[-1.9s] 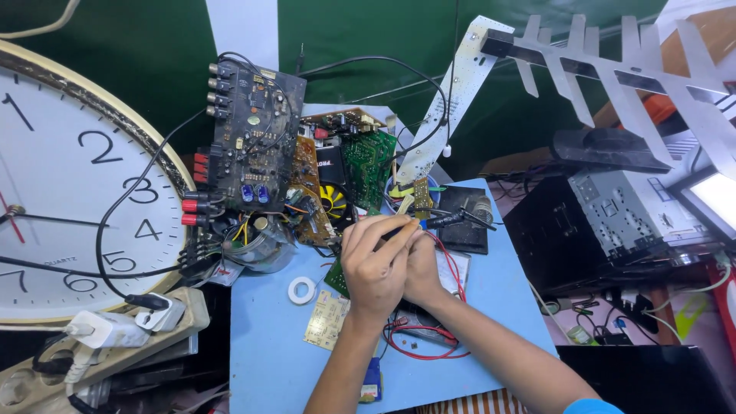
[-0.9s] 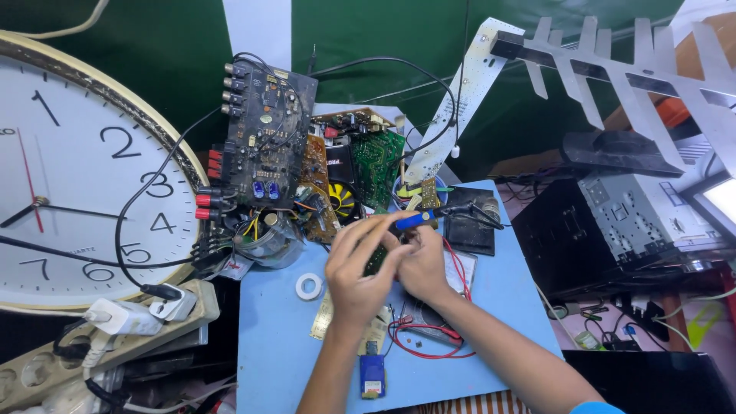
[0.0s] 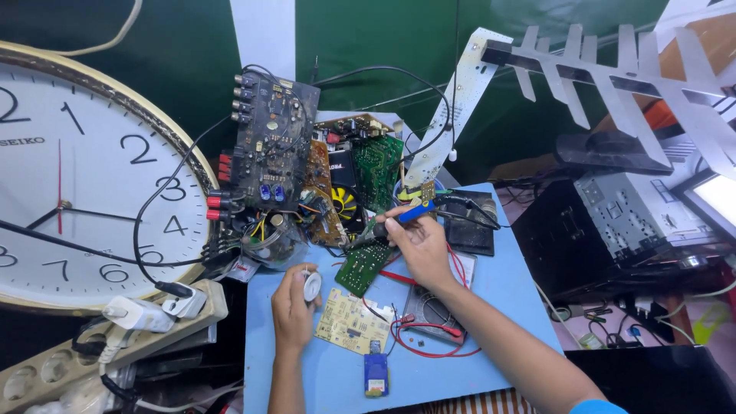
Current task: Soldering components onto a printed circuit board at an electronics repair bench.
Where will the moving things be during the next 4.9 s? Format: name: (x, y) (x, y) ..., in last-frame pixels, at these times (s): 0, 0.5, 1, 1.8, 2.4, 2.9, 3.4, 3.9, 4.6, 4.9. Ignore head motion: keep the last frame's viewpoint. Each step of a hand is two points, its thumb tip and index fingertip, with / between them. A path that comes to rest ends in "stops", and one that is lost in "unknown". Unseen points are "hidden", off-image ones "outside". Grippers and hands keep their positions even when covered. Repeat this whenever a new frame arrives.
blue-handled soldering iron: (406, 217) (388, 205) (402, 226) (402, 235) stops
white solder wire spool: (312, 286) (300, 296) (315, 291) stops
left hand: (298, 275)/(319, 272) (319, 282)/(308, 278) (332, 287)/(333, 285) stops
right hand: (390, 223)/(385, 216) (369, 218)/(373, 209) (386, 234)/(392, 224) (387, 242)/(396, 235) stops

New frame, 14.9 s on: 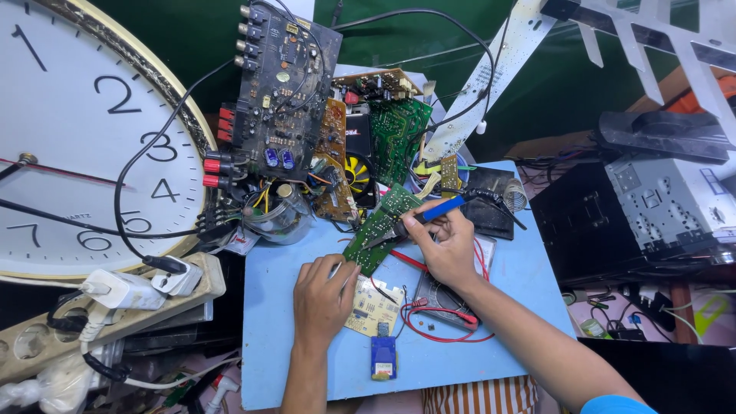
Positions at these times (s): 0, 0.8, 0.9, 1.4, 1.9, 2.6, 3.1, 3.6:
left hand: (355, 269)/(355, 268) (346, 268)/(346, 263) (342, 268)/(340, 263) (344, 275)/(331, 261) (348, 273)/(334, 256) stops

